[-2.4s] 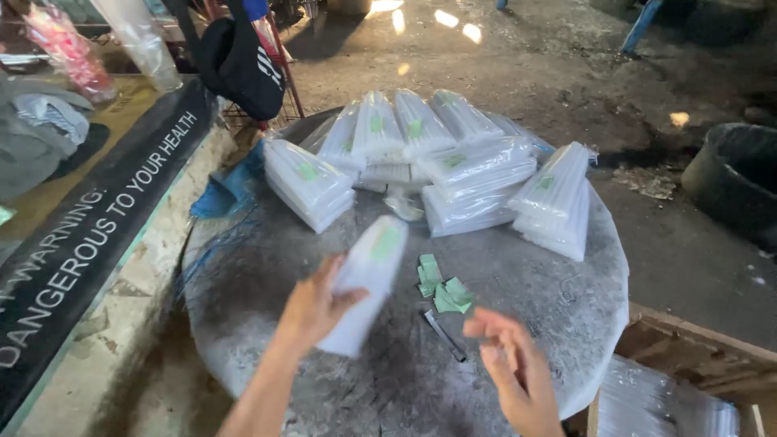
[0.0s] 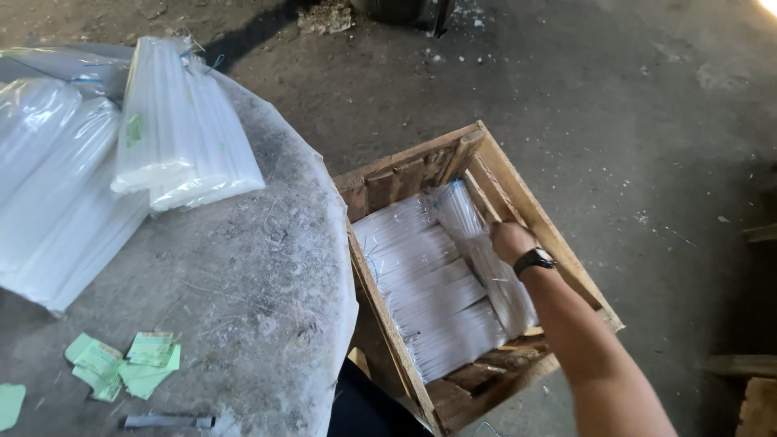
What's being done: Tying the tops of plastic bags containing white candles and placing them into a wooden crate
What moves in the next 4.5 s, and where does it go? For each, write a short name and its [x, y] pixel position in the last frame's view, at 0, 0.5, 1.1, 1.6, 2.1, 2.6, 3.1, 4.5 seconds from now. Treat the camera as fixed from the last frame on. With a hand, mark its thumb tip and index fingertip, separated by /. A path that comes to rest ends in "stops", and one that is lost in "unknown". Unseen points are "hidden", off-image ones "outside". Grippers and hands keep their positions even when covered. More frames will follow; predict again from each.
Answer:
clear bag of white candles: [488, 261] [481, 285] outside outside outside hidden outside outside
right hand: [495, 237]/[496, 233] [541, 293]/[541, 304] outside outside outside unknown

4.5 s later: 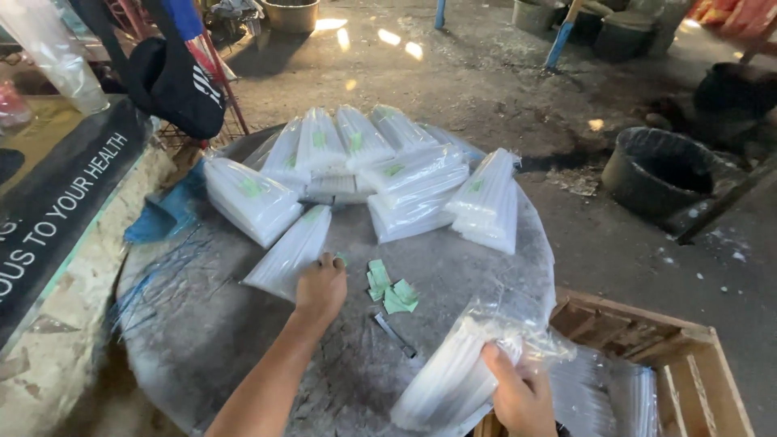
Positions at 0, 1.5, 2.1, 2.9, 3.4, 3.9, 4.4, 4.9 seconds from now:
clear bag of white candles: [474, 364] [411, 366] [423, 401] [418, 409] [420, 403] [415, 393] [419, 402] [414, 406]
small green paper label: [340, 260] [326, 255] [363, 294] [431, 366] outside [419, 431] outside outside
left hand: [341, 276]/[334, 265] [314, 258]/[318, 255] [415, 336]/[429, 329] [398, 345]/[406, 362] [407, 324]/[406, 268] [439, 309]/[429, 312] [396, 304]/[399, 288] [391, 344]/[378, 370]
right hand: [492, 347]/[528, 395] [422, 332]/[464, 368] [446, 409]/[418, 301] [446, 401]/[416, 315] [435, 366]/[407, 324] [427, 357]/[409, 323] [440, 328]/[412, 327] [426, 337]/[398, 337]

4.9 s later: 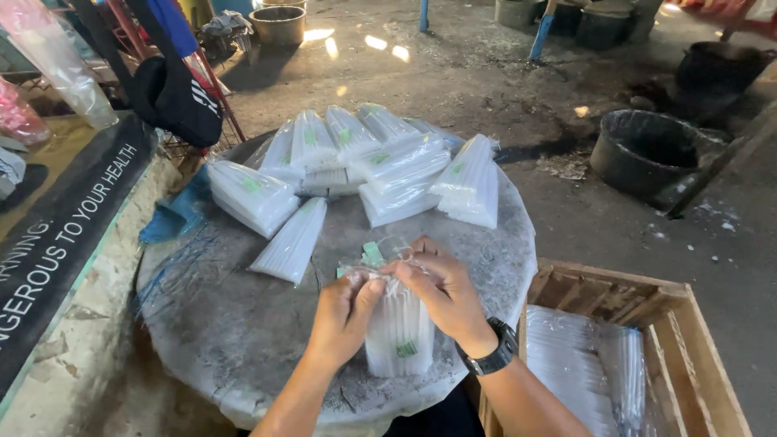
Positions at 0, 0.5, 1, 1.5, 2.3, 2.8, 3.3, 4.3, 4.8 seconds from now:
clear bag of white candles: [398, 325] [402, 326] [400, 325] [390, 314] [391, 321] [394, 314] [380, 316] [397, 342] [381, 339]
small green paper label: [407, 350] [409, 351] [407, 346] [397, 339] [398, 342] [399, 338] [388, 343] hidden hidden
left hand: [377, 280]/[369, 305] [411, 291]/[389, 301] [433, 285]/[417, 271] [426, 270]/[405, 261] [403, 270]/[399, 267] [418, 259]/[411, 251] [388, 283]/[370, 219] [193, 287]/[186, 280] [180, 194]/[186, 204]
right hand: [402, 267]/[382, 272] [383, 268]/[389, 265] [370, 250]/[358, 232] [392, 319]/[371, 270] [369, 297]/[367, 295] [381, 274]/[392, 276] [386, 266]/[382, 289] [429, 344]/[415, 354] [395, 348]/[386, 356]

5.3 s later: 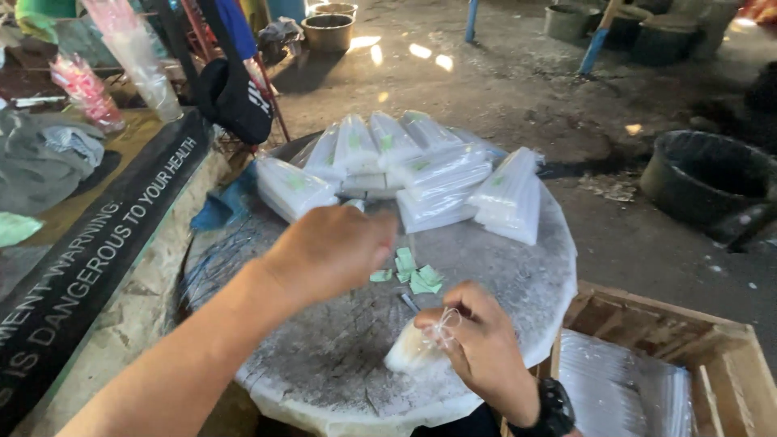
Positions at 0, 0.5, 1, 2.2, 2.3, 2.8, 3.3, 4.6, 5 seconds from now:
clear bag of white candles: [419, 342] [420, 343] [419, 337] [377, 293] [332, 300] [448, 417] [412, 302] [435, 352] [439, 355]
left hand: [375, 246]/[371, 254] [394, 289]/[412, 271] [391, 293]/[393, 288] [417, 340]/[435, 342] [435, 337]/[453, 338] [394, 295]/[405, 292] [383, 272]/[395, 279] [442, 298]/[447, 299] [439, 292]/[456, 311]
right hand: [440, 322]/[423, 319] [433, 316]/[419, 310] [429, 304]/[431, 306] [357, 252]/[355, 267] [316, 249]/[316, 273] [410, 354]/[436, 358] [424, 262]/[430, 253] [420, 270]/[424, 296] [450, 277]/[432, 294]

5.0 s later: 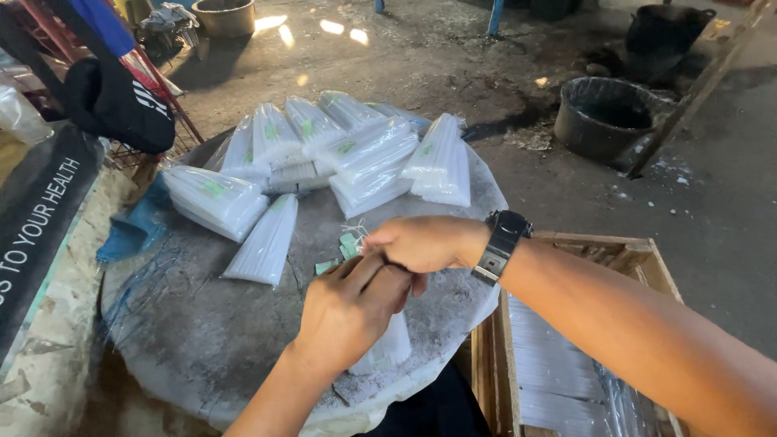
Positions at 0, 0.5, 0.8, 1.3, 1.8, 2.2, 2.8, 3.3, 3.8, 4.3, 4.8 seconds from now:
clear bag of white candles: [388, 334] [387, 337] [394, 335] [379, 309] [374, 308] [358, 288] [370, 312] [355, 295] [358, 329] [368, 324] [374, 318]
left hand: [375, 273]/[394, 288] [383, 281]/[390, 287] [390, 275]/[389, 294] [395, 328]/[371, 338] [366, 320]/[364, 334] [401, 312]/[384, 320] [350, 298]/[345, 321] [395, 334]/[381, 338] [342, 261]/[351, 300] [363, 276]/[356, 258] [353, 287]/[351, 279]
right hand: [386, 255]/[372, 276] [367, 255]/[371, 281] [372, 255]/[376, 282] [362, 252]/[371, 278] [371, 275]/[349, 277] [359, 258]/[348, 267] [356, 259]/[347, 275] [414, 269]/[408, 253] [363, 280]/[356, 280] [368, 270]/[356, 271] [376, 257]/[365, 256]

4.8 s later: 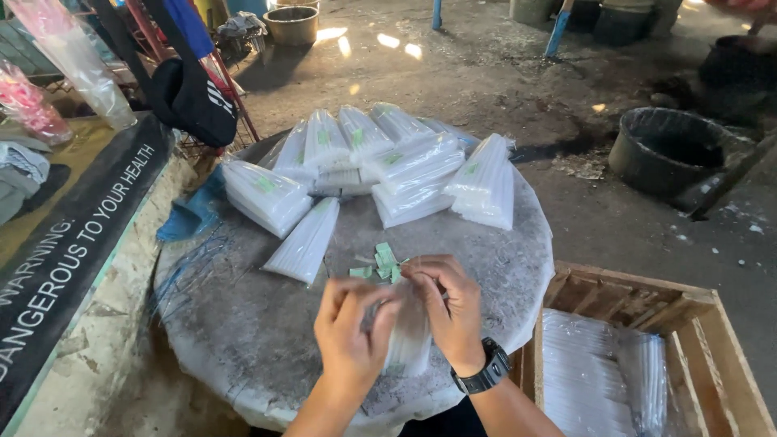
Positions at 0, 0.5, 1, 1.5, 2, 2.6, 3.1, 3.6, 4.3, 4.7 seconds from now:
clear bag of white candles: [408, 334] [406, 345] [392, 337] [390, 335] [386, 332] [387, 333] [390, 333] [389, 332] [391, 331] [384, 330]
thin piece of tying string: hidden hidden hidden hidden hidden hidden hidden [406, 292] [387, 292] [378, 292]
left hand: [391, 300]/[390, 292] [392, 313]/[409, 298] [396, 270]/[392, 267] [384, 272]/[388, 275] [395, 265]/[396, 284] [401, 266]/[394, 283] [397, 277]/[379, 281] [388, 274]/[366, 287] [377, 284]/[371, 304] [360, 276]/[376, 290]
right hand: [416, 273]/[405, 270] [413, 273]/[397, 273] [409, 278]/[403, 277] [412, 279]/[404, 278] [410, 284]/[411, 280] [422, 288]/[421, 291] [438, 300]/[421, 295] [430, 320]/[427, 329] [418, 299]/[381, 309] [397, 299]/[388, 303]

